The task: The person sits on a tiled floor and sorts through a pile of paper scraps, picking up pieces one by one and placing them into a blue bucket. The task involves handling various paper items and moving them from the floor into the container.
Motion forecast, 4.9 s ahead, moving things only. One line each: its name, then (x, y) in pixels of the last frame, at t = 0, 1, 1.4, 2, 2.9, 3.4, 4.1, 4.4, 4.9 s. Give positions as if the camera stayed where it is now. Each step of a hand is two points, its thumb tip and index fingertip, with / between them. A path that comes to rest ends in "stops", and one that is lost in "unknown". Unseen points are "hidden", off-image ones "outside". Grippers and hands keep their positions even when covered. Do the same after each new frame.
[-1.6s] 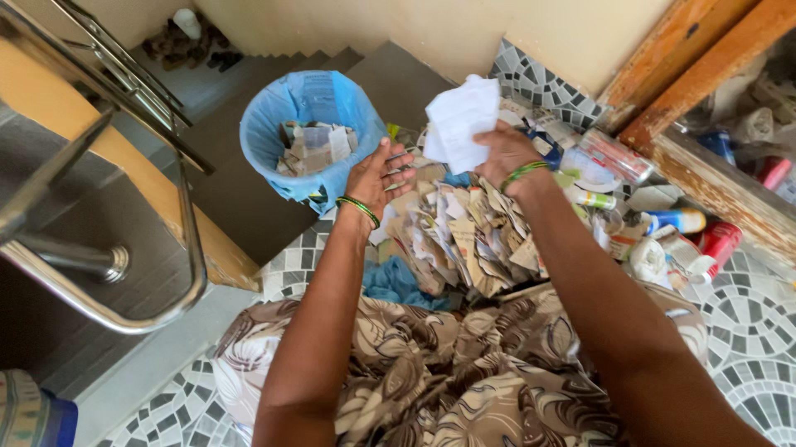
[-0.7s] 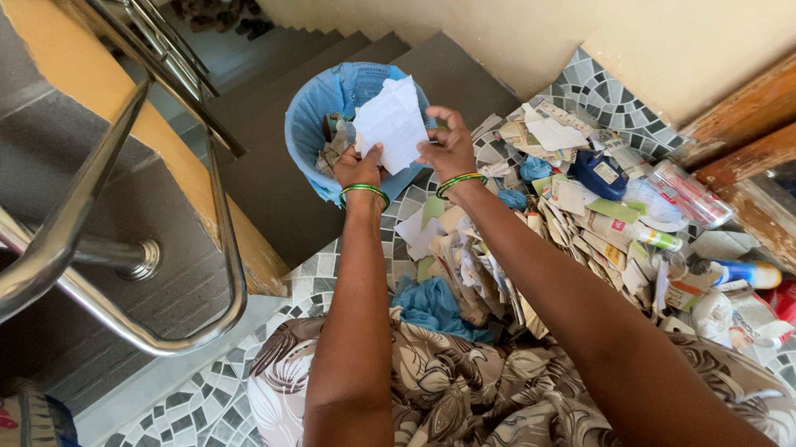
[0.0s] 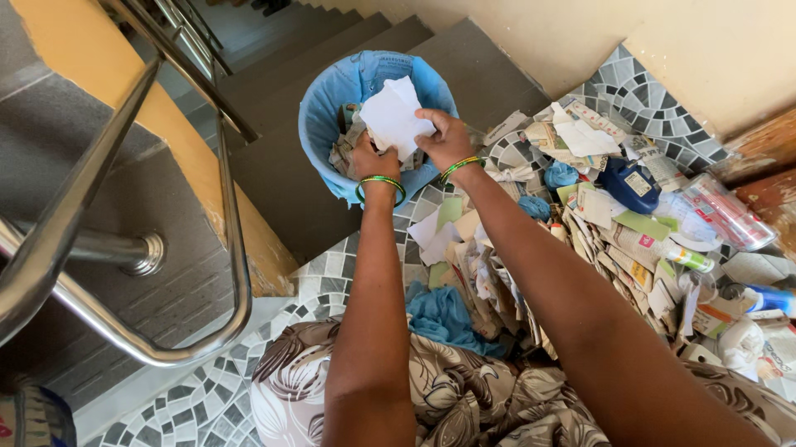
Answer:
white paper sheet: (397, 118) (389, 118) (400, 136) stops
left hand: (394, 147)/(384, 133) (391, 151)/(353, 117) (396, 150)/(345, 115) (391, 141)/(363, 112) (556, 182)/(548, 151) (600, 161)/(592, 151) (564, 163)/(544, 153) (557, 177)/(531, 159) (565, 193)/(547, 162)
right hand: (416, 141)/(416, 115) (416, 144)/(417, 119) (416, 143)/(418, 119) (447, 141)/(443, 122) (740, 165)/(741, 148) (719, 186)/(723, 180) (604, 207)/(605, 199) (593, 212)/(599, 201) (594, 211)/(596, 198)

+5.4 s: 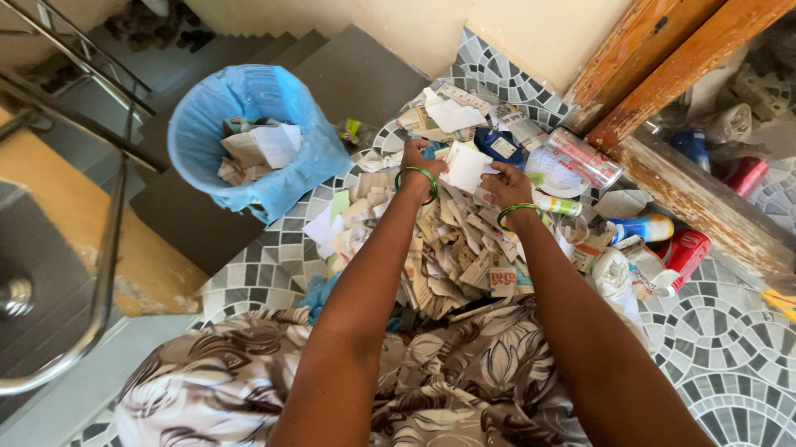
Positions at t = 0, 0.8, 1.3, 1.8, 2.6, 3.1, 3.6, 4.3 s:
small white and green paper bunch: (466, 166) (354, 171) (266, 154) (257, 141) (267, 138) (271, 141) (278, 151) (278, 151)
left hand: (446, 165)/(426, 143) (331, 177)/(313, 146) (255, 171)/(237, 159) (253, 157)/(244, 144) (255, 149)/(251, 138) (264, 148)/(256, 139) (265, 150)/(240, 137) (260, 141)/(233, 122)
right hand: (486, 181)/(491, 166) (451, 188)/(445, 178) (355, 176)/(350, 168) (296, 142)/(292, 137) (296, 144)/(287, 127) (294, 150)/(285, 134) (298, 150)/(296, 133) (302, 146)/(297, 127)

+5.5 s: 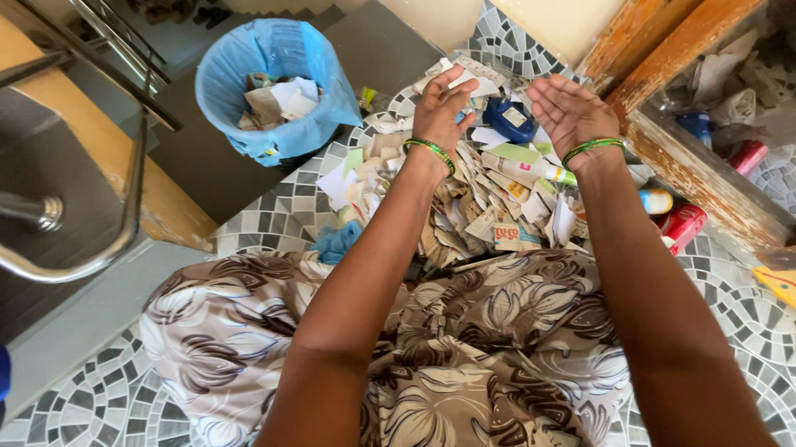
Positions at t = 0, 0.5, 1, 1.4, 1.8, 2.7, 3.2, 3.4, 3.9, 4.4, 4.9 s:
newspaper piece with pale green strip: (512, 163) (512, 163) (512, 163) (512, 163) (515, 155) (514, 143) (454, 115) (404, 107) (299, 98) (268, 85) (266, 97)
left hand: (465, 92)/(460, 73) (494, 115)/(487, 110) (492, 127)/(469, 120) (491, 129)/(467, 123) (496, 132)/(468, 123) (481, 122)/(463, 119) (423, 113)/(416, 121) (391, 134)/(386, 135) (304, 124)/(304, 129) (270, 103)/(274, 107) (261, 115)/(250, 101)
right hand: (561, 91)/(554, 81) (556, 121)/(551, 118) (544, 145)/(549, 145) (537, 148)/(550, 146) (526, 158)/(538, 158) (538, 138)/(541, 133) (484, 131)/(488, 125) (436, 128)/(439, 123) (361, 117)/(362, 114) (316, 104)/(319, 101) (301, 112)/(305, 104)

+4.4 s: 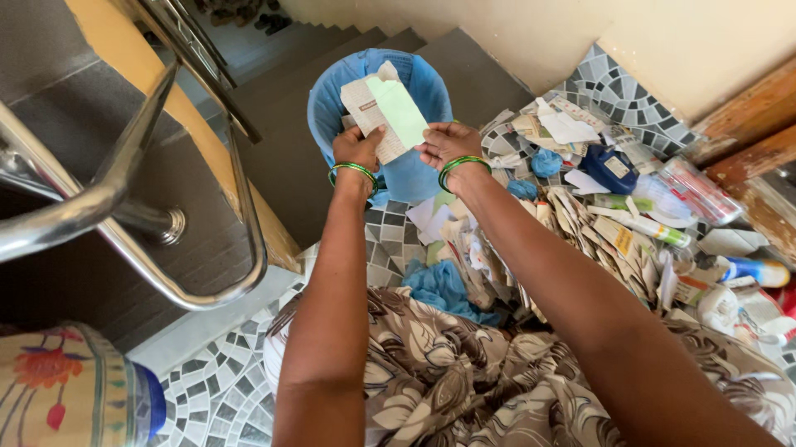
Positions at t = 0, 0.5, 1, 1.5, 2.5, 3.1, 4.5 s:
newspaper piece with pale green strip: (384, 112) (371, 120) (361, 118) stops
left hand: (382, 128)/(383, 131) (364, 136)/(352, 122) (359, 137)/(339, 121) (402, 129)/(399, 112) unknown
right hand: (426, 132)/(428, 129) (402, 136)/(405, 128) (396, 137)/(400, 128) (425, 133)/(422, 127) (618, 160)/(613, 152) (631, 155)/(626, 150) (566, 189)/(563, 182)

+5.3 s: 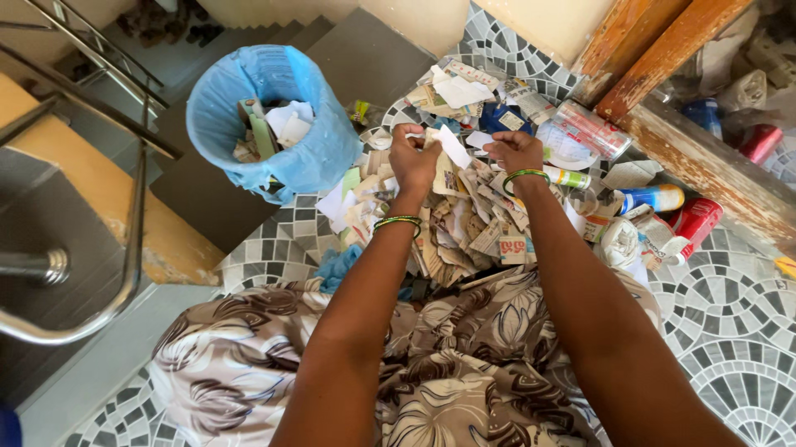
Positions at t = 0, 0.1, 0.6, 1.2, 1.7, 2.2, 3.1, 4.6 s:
newspaper piece with photos and white slip: (445, 161) (442, 161) (412, 151) (321, 151) (265, 120) (255, 124) (293, 135) (293, 135)
left hand: (439, 143)/(419, 132) (432, 141)/(412, 130) (383, 132)/(359, 127) (279, 144)/(261, 147) (220, 122)/(207, 126) (219, 133)/(205, 132) (251, 144)/(243, 133) (463, 148)/(461, 135)
right hand: (495, 143)/(495, 137) (494, 143)/(490, 139) (459, 148)/(423, 160) (369, 155)/(328, 172) (317, 112)/(304, 126) (302, 130)/(312, 116) (314, 114)/(318, 99) (576, 104)/(574, 100)

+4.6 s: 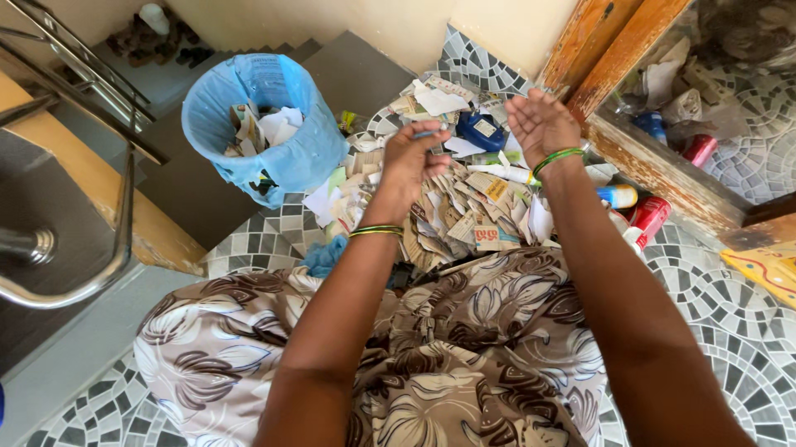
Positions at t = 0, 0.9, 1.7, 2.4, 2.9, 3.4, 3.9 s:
newspaper piece with yellow headline: (489, 189) (489, 189) (497, 183) (480, 144) (438, 106) (312, 91) (258, 93)
left hand: (439, 135)/(437, 124) (472, 168)/(458, 156) (477, 183)/(475, 168) (474, 150)/(469, 130) (409, 117)/(412, 97) (286, 123)/(282, 107) (246, 124)/(241, 116)
right hand: (537, 98)/(536, 95) (489, 164)/(495, 159) (492, 169)/(499, 166) (505, 138)/(496, 155) (500, 111)/(451, 119) (377, 91)/(368, 89) (310, 85)/(307, 82)

